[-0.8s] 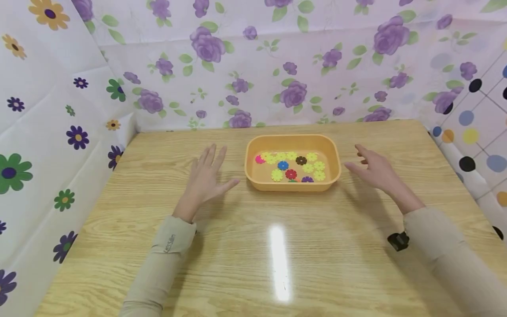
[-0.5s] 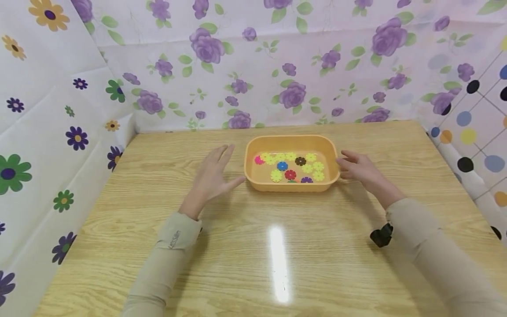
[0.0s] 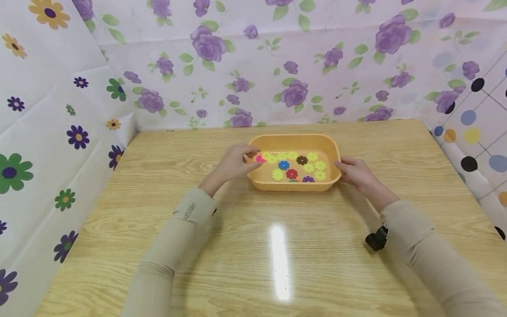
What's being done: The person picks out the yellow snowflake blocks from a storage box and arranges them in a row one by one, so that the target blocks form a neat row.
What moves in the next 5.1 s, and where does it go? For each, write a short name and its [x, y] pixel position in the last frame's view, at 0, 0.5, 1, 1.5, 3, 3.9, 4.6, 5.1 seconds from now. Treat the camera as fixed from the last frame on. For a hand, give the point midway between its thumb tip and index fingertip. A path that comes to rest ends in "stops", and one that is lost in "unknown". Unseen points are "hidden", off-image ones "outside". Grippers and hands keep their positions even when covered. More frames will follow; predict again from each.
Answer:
yellow snowflake block: [277, 175] [277, 175] [277, 175] [279, 175] [267, 205] [256, 225] [286, 228] [287, 228]
left hand: [258, 158] [273, 166] [276, 174] [274, 176] [263, 201] [251, 221] [279, 225] [277, 185]

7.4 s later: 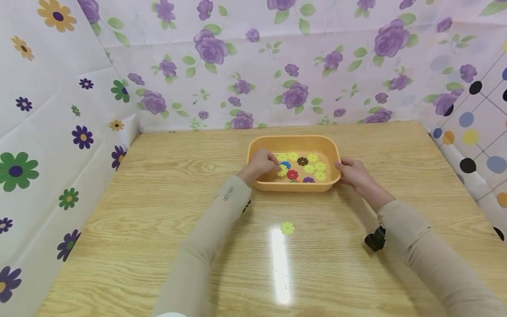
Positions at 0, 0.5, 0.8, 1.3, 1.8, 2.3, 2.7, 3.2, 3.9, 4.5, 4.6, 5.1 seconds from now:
yellow snowflake block: [282, 171] [278, 176] [274, 189] [272, 216] [274, 227] stops
left hand: [277, 169] [271, 174] [266, 187] [265, 212] [266, 221] [265, 197] [270, 163] [278, 148] [297, 156] [304, 166] [305, 167] [304, 170]

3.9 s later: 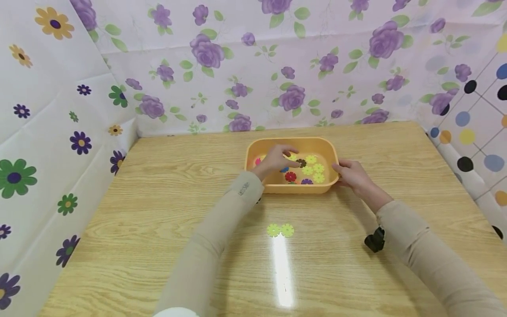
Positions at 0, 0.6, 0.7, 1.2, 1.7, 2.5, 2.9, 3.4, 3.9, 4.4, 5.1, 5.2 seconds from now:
yellow snowflake block: [307, 171] [307, 171] [307, 171] [307, 172] [305, 173] [279, 176] [260, 206] [257, 228] [260, 232] stops
left hand: [295, 158] [303, 167] [303, 168] [303, 172] [301, 169] [274, 174] [257, 200] [254, 220] [259, 215] [291, 178] [315, 165] [315, 165]

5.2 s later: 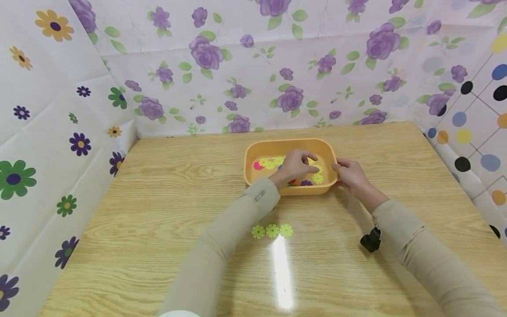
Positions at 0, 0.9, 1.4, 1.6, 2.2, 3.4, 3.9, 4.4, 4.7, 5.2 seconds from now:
yellow snowflake block: [318, 179] [318, 179] [318, 179] [319, 179] [320, 180] [309, 169] [280, 184] [251, 216] [242, 229] [242, 233]
left hand: [313, 165] [314, 175] [313, 178] [311, 178] [315, 178] [302, 168] [274, 183] [245, 211] [238, 223] [237, 227]

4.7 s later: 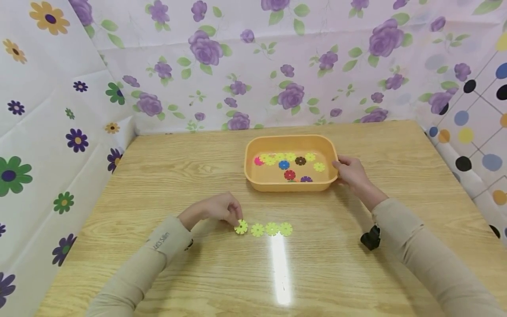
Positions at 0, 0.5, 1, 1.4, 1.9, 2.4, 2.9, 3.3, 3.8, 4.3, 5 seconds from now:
left hand: [237, 221] [236, 225] [250, 195] [281, 174] [311, 161] [312, 159] [314, 161] [315, 165] [315, 168] [312, 164] [313, 161]

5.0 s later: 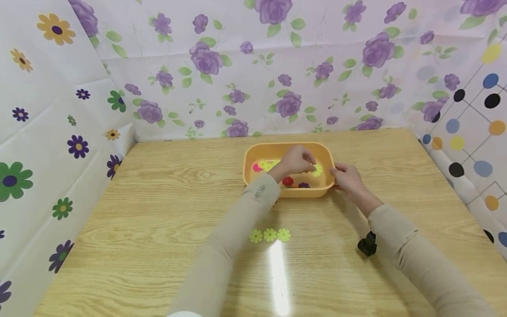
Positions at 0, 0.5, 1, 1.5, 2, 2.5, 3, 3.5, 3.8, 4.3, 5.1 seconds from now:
yellow snowflake block: [316, 170] [308, 178] [307, 205] [305, 228] [302, 233] stops
left hand: [310, 168] [301, 176] [299, 201] [296, 223] [294, 227] [293, 227] [283, 205] [275, 170] [267, 157] [262, 156] [273, 159]

